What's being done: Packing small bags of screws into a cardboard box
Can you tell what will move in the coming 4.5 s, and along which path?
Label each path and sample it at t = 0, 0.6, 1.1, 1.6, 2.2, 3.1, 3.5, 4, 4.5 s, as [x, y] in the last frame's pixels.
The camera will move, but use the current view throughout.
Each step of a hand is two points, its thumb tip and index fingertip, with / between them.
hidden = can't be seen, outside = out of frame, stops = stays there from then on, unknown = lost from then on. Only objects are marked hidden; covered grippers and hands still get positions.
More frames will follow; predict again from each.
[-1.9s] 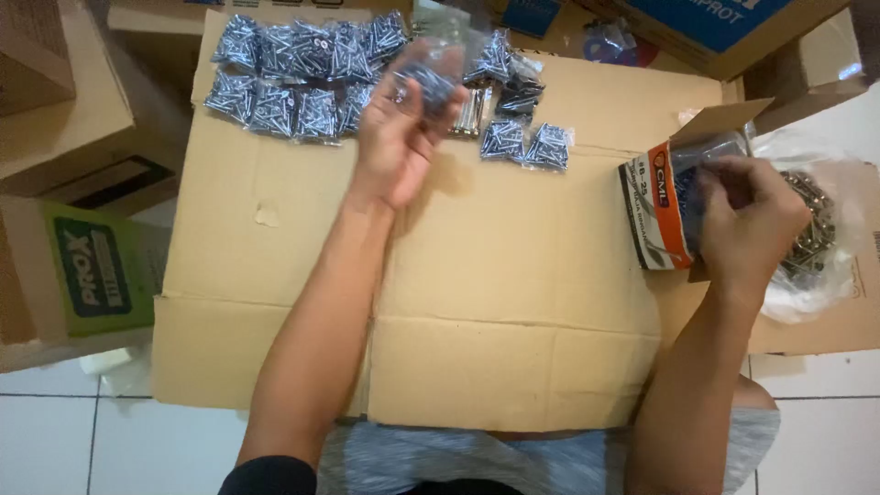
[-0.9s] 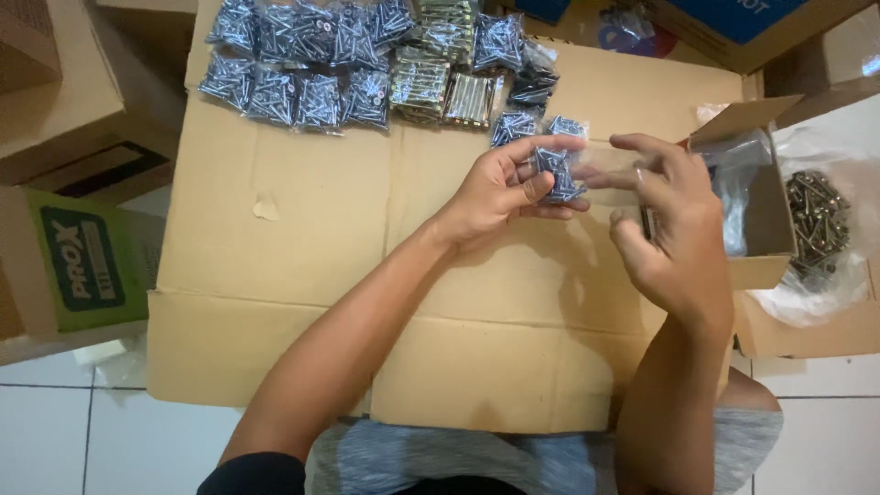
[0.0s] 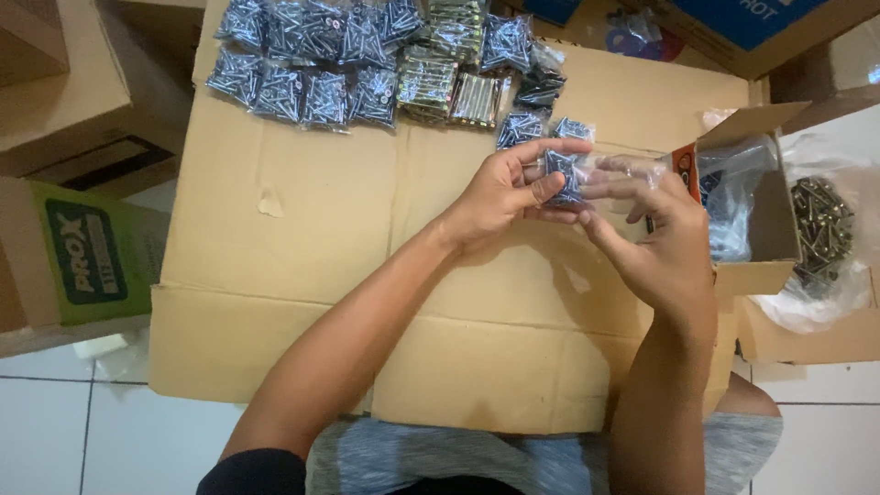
clear plastic bag of blue screws: [575, 176] [574, 180] [571, 180] [570, 181] [570, 183] [346, 31] [352, 30] [436, 54] [560, 165]
left hand: [565, 181]/[586, 148] [561, 176]/[580, 143] [565, 171]/[584, 144] [564, 173]/[588, 153] [562, 180]/[585, 156] [320, 27]/[328, 8] [325, 30]/[333, 2] [408, 55]/[416, 20] [551, 162]/[569, 135]
right hand: [583, 213]/[589, 197] [576, 212]/[589, 192] [572, 205]/[581, 193] [602, 196]/[620, 185] [608, 206]/[626, 171] [694, 200]/[689, 190] [712, 216]/[688, 226] [750, 168]/[757, 164] [619, 151]/[622, 143]

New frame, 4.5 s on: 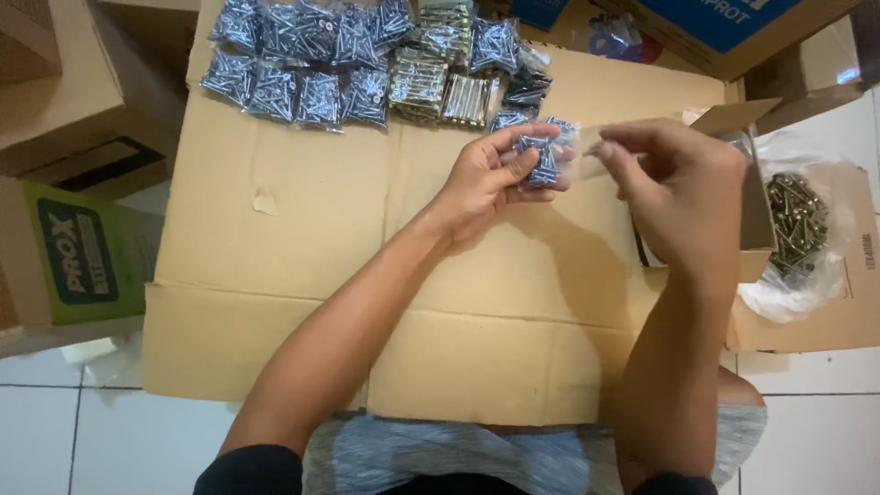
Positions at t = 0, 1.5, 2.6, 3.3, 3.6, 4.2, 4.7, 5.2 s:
clear plastic bag of blue screws: [547, 159] [541, 152] [538, 148] [535, 142] [517, 117] [327, 22] [351, 30] [509, 114]
left hand: [538, 157]/[556, 131] [528, 143]/[550, 122] [528, 139]/[546, 117] [527, 132]/[538, 107] [499, 113]/[514, 86] [315, 28]/[315, 3] [347, 39]/outside [504, 123]/[511, 84]
right hand: [602, 144]/[605, 137] [544, 173]/[540, 137] [541, 174]/[539, 146] [587, 147]/[595, 116] [674, 130]/[690, 104] [693, 209]/[654, 210] [708, 172]/[703, 165] [722, 144]/[714, 132]

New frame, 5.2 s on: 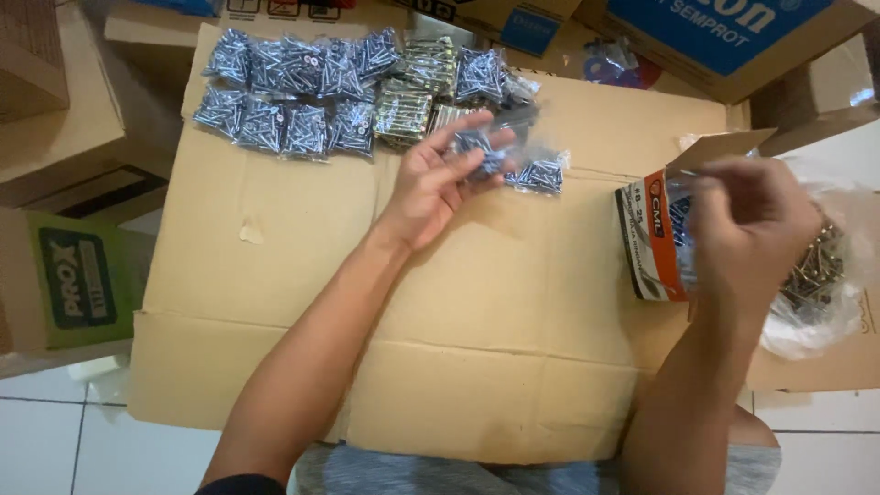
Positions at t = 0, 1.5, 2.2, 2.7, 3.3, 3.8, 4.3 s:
clear plastic bag of blue screws: [487, 148] [480, 150] [468, 151] [489, 137] [391, 69] [354, 54] [357, 58]
left hand: [480, 158]/[488, 118] [462, 136]/[482, 113] [450, 129]/[473, 108] [473, 150]/[481, 111] [375, 89]/[367, 47] [332, 78]/[321, 39] [340, 81]/[330, 41]
right hand: [709, 180]/[699, 168] [497, 172]/[483, 142] [498, 158]/[484, 130] [537, 142]/[516, 97] [755, 216]/[738, 195] [685, 248]/[660, 247] [680, 205]/[681, 208]

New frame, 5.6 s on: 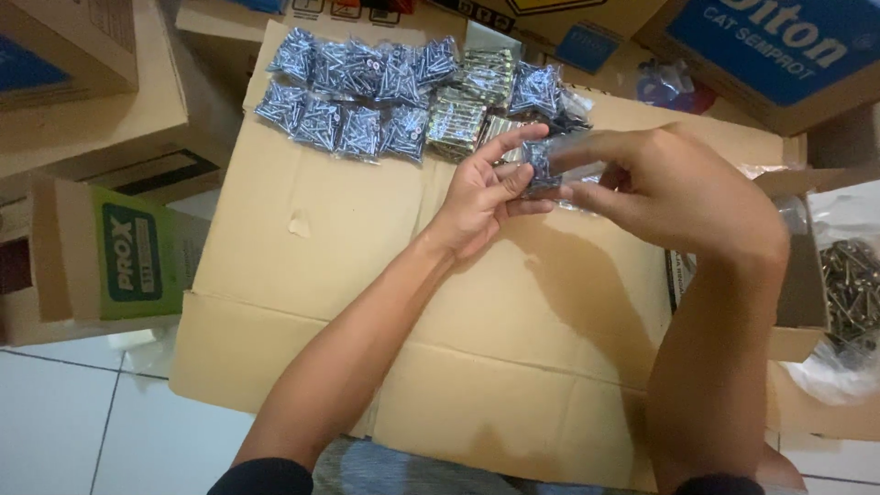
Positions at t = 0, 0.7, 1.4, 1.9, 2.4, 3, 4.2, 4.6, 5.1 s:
clear plastic bag of blue screws: [546, 162] [543, 160] [546, 163] [552, 168] [553, 157] [542, 181] [521, 339] [480, 301] [500, 311]
single blue screw: hidden hidden hidden hidden hidden hidden [571, 388] [551, 329] [571, 317]
left hand: [531, 169]/[543, 128] [526, 169]/[540, 126] [528, 171]/[540, 132] [533, 172]/[542, 140] [529, 168]/[536, 131] [516, 204]/[521, 157] [502, 354]/[500, 308] [468, 320]/[466, 282] [487, 331]/[481, 287]
right hand: [575, 189]/[553, 168] [584, 176]/[550, 150] [588, 170]/[558, 140] [598, 191]/[576, 140] [817, 249]/[813, 218] [736, 286]/[741, 286] [574, 382]/[568, 384] [572, 338]/[576, 307] [585, 313]/[586, 305]

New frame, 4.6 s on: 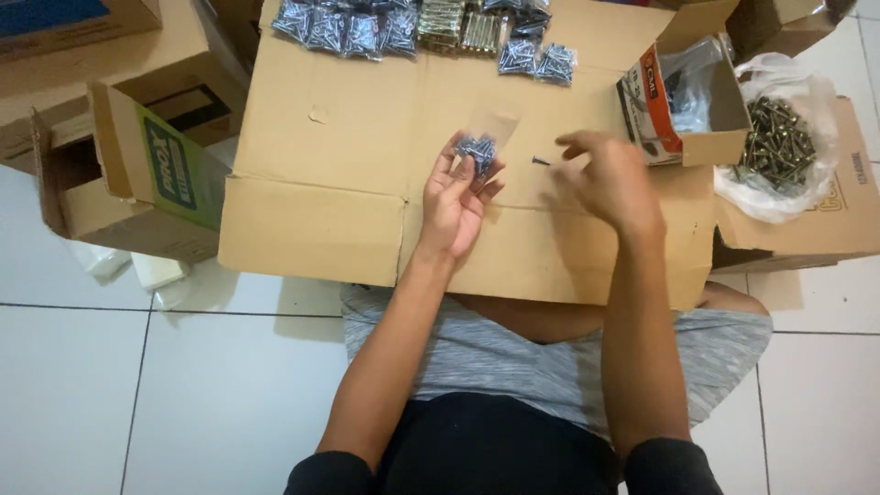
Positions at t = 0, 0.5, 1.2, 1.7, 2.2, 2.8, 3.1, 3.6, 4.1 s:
clear plastic bag of blue screws: [480, 147] [497, 156] [503, 171] [504, 176] [502, 178] [507, 176] [511, 177] [403, 84] [397, 101]
single blue screw: [540, 161] [555, 143] hidden hidden hidden hidden hidden hidden hidden
left hand: [472, 162]/[466, 136] [488, 172]/[479, 142] [497, 180]/[495, 147] [499, 183]/[501, 146] [493, 179]/[501, 149] [495, 179]/[502, 147] [493, 177]/[497, 147] [391, 99]/[390, 70] [384, 111]/[383, 88]
right hand: [557, 161]/[558, 138] [566, 144]/[565, 138] [522, 164]/[514, 160] [527, 175]/[510, 164] [521, 181]/[503, 172] [536, 176]/[523, 155] [545, 177]/[537, 143] [690, 109]/[679, 101] [670, 112]/[682, 114]

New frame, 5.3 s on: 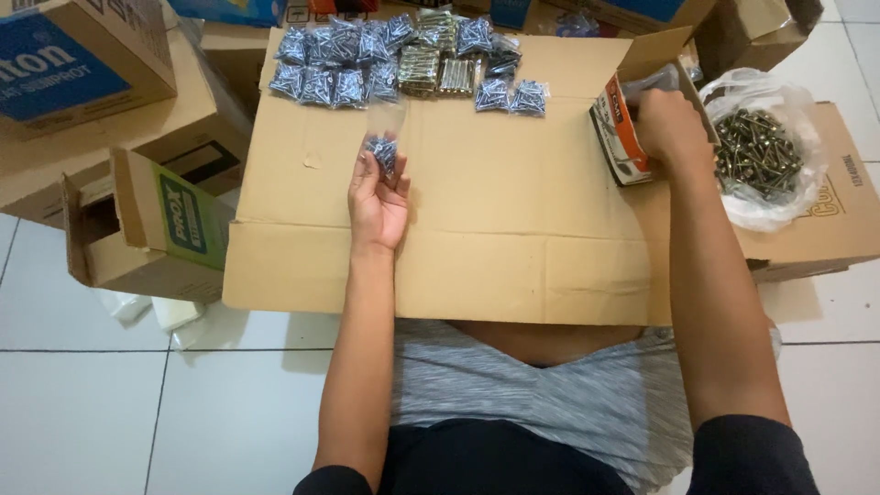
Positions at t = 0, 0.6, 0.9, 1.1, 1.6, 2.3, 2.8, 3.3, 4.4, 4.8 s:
clear plastic bag of blue screws: [382, 144] [485, 183] [485, 183] [489, 185] [499, 188] [500, 194] [491, 197] [490, 199] [501, 195] [493, 180]
left hand: [371, 157]/[370, 136] [468, 188]/[474, 167] [466, 189]/[473, 167] [471, 190]/[476, 169] [480, 195]/[485, 173] [485, 197]/[487, 174] [483, 197]/[489, 175] [484, 199]/[492, 173] [488, 200]/[492, 175] [483, 181]/[483, 159]
right hand: [643, 122]/[638, 119] [631, 131]/[635, 130] [625, 123]/[626, 114] [631, 105]/[629, 97] [595, 116]/[605, 117] [536, 164]/[541, 153] [500, 203]/[493, 191] [504, 195]/[494, 189] [491, 378]/[490, 369] [493, 368]/[493, 362]

